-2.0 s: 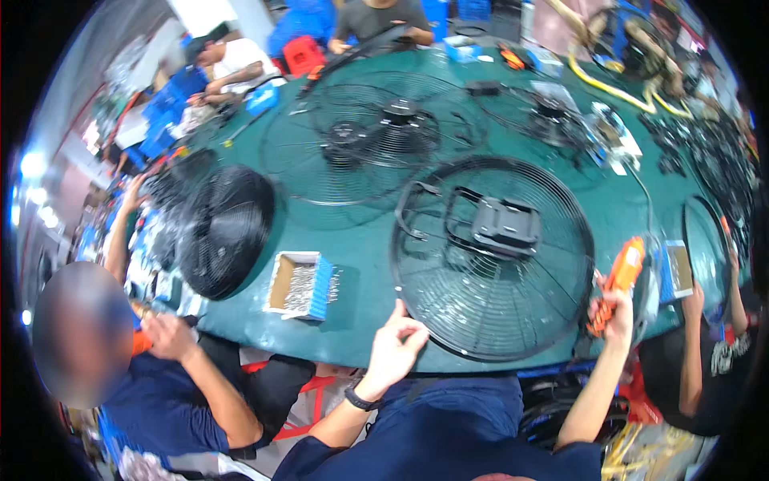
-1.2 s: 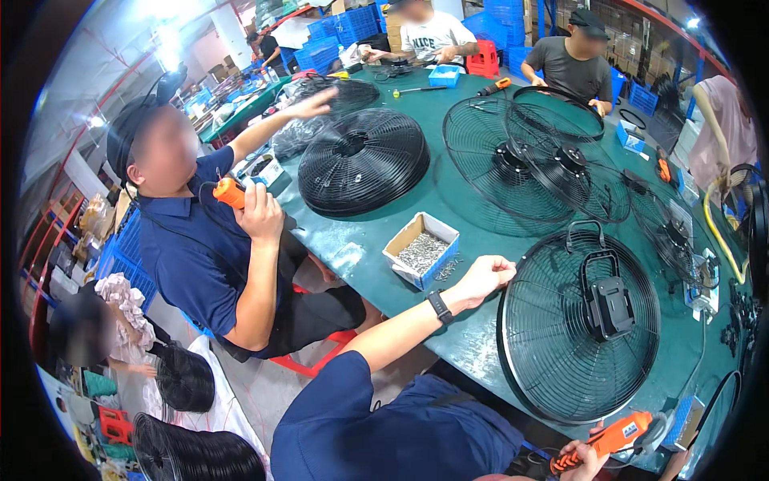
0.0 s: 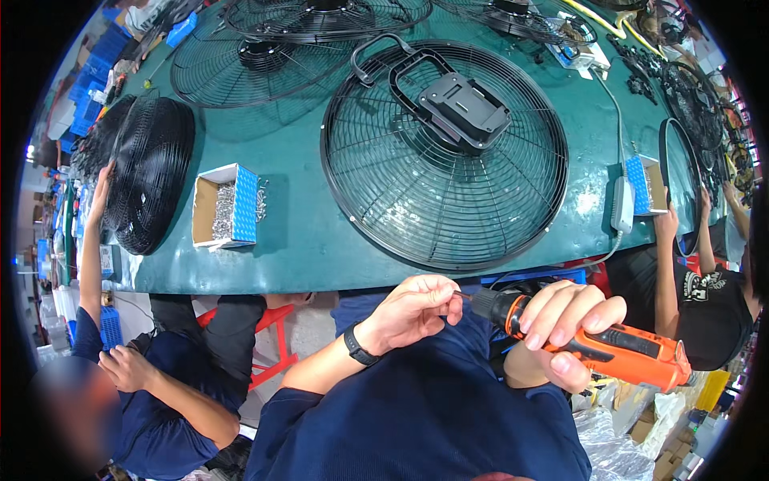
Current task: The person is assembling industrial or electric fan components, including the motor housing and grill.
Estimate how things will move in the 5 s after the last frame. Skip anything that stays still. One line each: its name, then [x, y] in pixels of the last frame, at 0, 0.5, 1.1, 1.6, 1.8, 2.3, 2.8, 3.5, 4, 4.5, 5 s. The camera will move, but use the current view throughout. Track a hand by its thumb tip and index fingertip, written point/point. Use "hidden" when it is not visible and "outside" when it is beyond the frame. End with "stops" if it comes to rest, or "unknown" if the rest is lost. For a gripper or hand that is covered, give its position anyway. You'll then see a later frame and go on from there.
black fan grill with motor housing and rim: [445, 154] [445, 154] [445, 154] [445, 154] [445, 154] [445, 154] [445, 154] [452, 149] [446, 181] [478, 137] [569, 131]
orange electric screwdriver: [589, 339] [577, 326] [554, 255] [552, 262] [551, 277] [605, 243] [581, 174] [607, 173] stops
left hand: [447, 286]/[459, 292] [458, 278]/[470, 288] [461, 280]/[471, 294] [444, 287]/[454, 294] [443, 285]/[453, 289] [432, 277]/[422, 235] [421, 267]/[396, 205] [358, 235]/[326, 193] [319, 223]/[308, 204] [313, 215]/[297, 119] [450, 112]/[423, 17]
right hand: [554, 361]/[596, 325] [536, 336]/[573, 295] [490, 272]/[513, 223] [482, 285]/[497, 245] [470, 291]/[488, 250] [568, 243]/[580, 214] [559, 176]/[569, 156] [434, 140]/[455, 102] [438, 193]/[469, 166] [574, 172]/[610, 172] [620, 164]/[625, 143]

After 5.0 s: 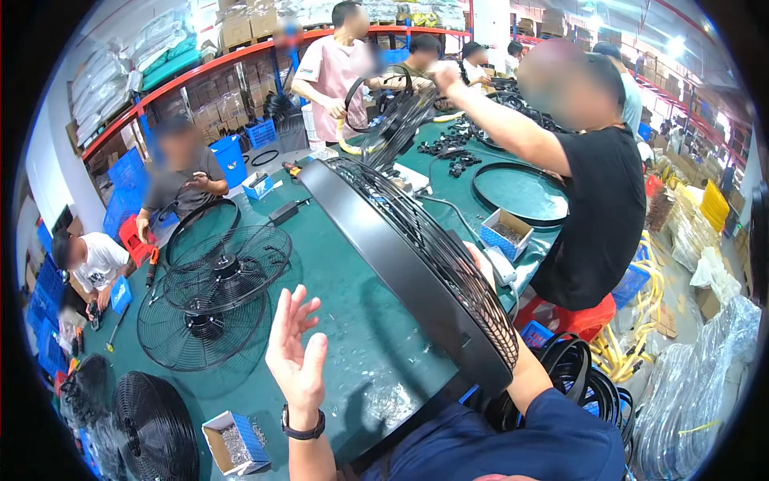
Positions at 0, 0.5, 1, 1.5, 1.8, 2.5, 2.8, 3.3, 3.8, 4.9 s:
black fan grill with motor housing and rim: [415, 271] [398, 298] [399, 248] [345, 276] [347, 274] [350, 274] [354, 272] [359, 276] [349, 287] [449, 178]
left hand: [319, 337]/[282, 291] [247, 331]/[232, 296] [247, 306]/[235, 289] [242, 341]/[219, 287] [241, 339]/[217, 286] [239, 331]/[219, 291] [241, 327]/[223, 289] [245, 335]/[232, 285] [245, 337]/[227, 294] [197, 337]/[199, 297]
right hand: [451, 263]/[448, 244] [449, 284]/[454, 263] [421, 308]/[417, 279] [392, 274]/[345, 272] [405, 271]/[352, 271] [394, 262]/[342, 267] [394, 275]/[344, 276] [382, 276]/[349, 272] [423, 300]/[391, 298] [525, 205]/[512, 206]

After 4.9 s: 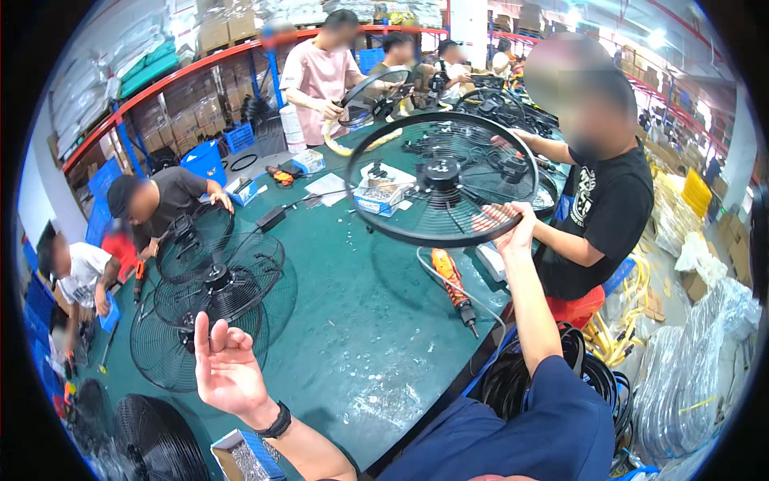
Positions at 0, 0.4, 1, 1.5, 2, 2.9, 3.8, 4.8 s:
black fan grill with motor housing and rim: [442, 178] [458, 175] [491, 130] [491, 130] [491, 130] [491, 130] hidden hidden
black plastic rim ring: hidden hidden hidden [554, 369] [547, 373] [621, 375] [507, 181] [229, 299]
left hand: [199, 356]/[198, 312] [191, 359]/[195, 326] [197, 347]/[202, 320] [206, 321]/[219, 300] [186, 332]/[193, 314] [180, 343]/[190, 327] [193, 382]/[199, 349] [173, 402]/[138, 373]
right hand: [516, 202]/[502, 203] [513, 181]/[499, 174] [484, 176]/[476, 177] [522, 361]/[515, 354] [531, 366]/[550, 355] [632, 366]/[642, 360] [682, 274]/[671, 238] [371, 215]/[370, 190]

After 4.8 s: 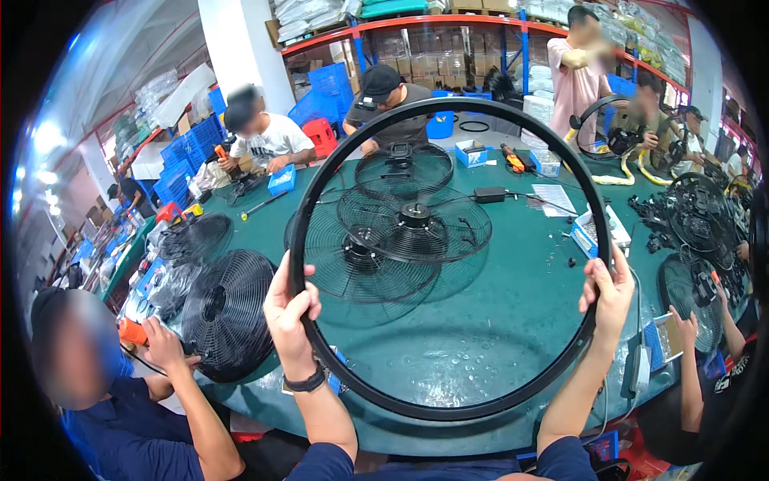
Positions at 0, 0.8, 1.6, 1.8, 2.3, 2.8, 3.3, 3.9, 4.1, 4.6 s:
black plastic rim ring: [449, 257] [465, 250] [433, 251] [438, 225] [437, 216] [441, 230] [446, 217] [461, 268] [458, 264] [437, 242]
left hand: [309, 294]/[292, 250] [327, 298]/[307, 247] [304, 297]/[288, 252] [315, 296]/[294, 248] [316, 296]/[290, 248] [313, 295]/[288, 248] [335, 292]/[301, 243] [330, 295]/[313, 246] [317, 281]/[302, 246] [303, 278]/[289, 247]
right hand: [598, 261]/[606, 236] [620, 261]/[631, 235] [618, 266]/[632, 236] [631, 266]/[640, 240] [636, 271]/[646, 244] [630, 276]/[642, 245] [602, 261]/[618, 236] [607, 262]/[610, 249] stops

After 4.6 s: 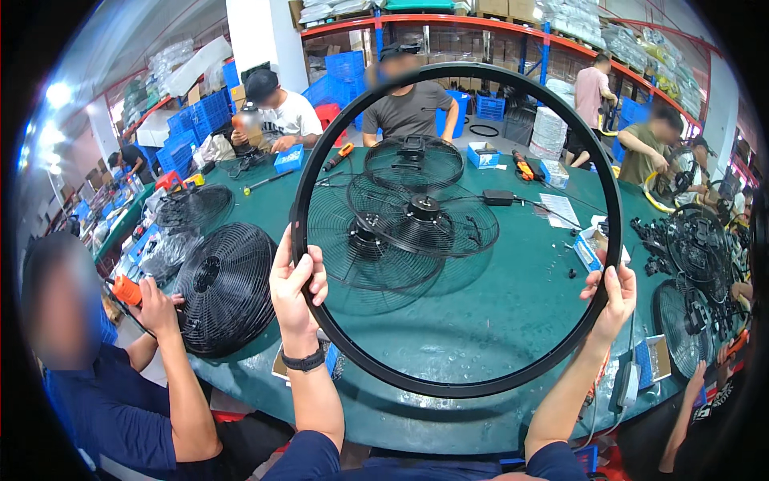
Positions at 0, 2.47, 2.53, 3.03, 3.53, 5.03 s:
black plastic rim ring: [457, 230] hidden [434, 252] [447, 235] [458, 239] [480, 179]

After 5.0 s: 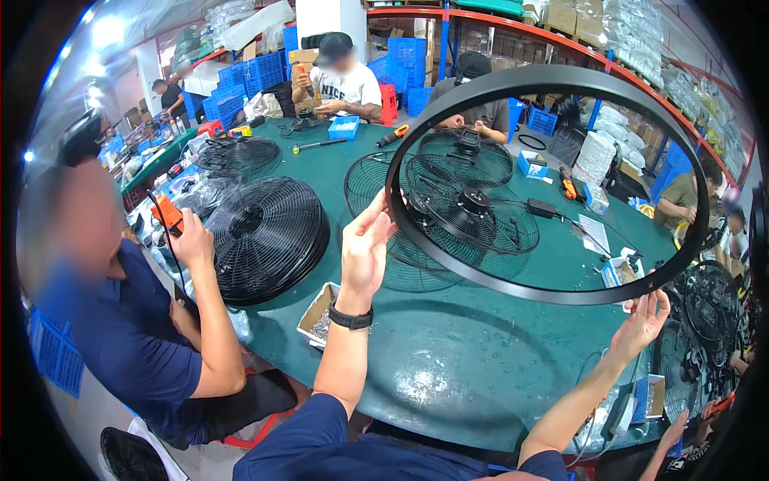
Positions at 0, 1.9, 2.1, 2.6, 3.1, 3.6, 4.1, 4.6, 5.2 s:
black plastic rim ring: [547, 184] [519, 235] [517, 218] [528, 221] [527, 223] [527, 225] [549, 230] [543, 230] [519, 234]
left hand: [384, 213]/[392, 185] [382, 215]/[390, 186] [366, 216]/[377, 188] [368, 217]/[382, 192] [357, 214]/[382, 191] [355, 214]/[382, 189] [348, 213]/[370, 187] [348, 213]/[371, 190] [356, 210]/[379, 189]
right hand: [645, 296]/[657, 287] [662, 298]/[665, 273] [655, 298]/[659, 272] [664, 305]/[665, 280] [663, 302]/[662, 277] [663, 305]/[663, 281] [662, 305]/[652, 279] stops

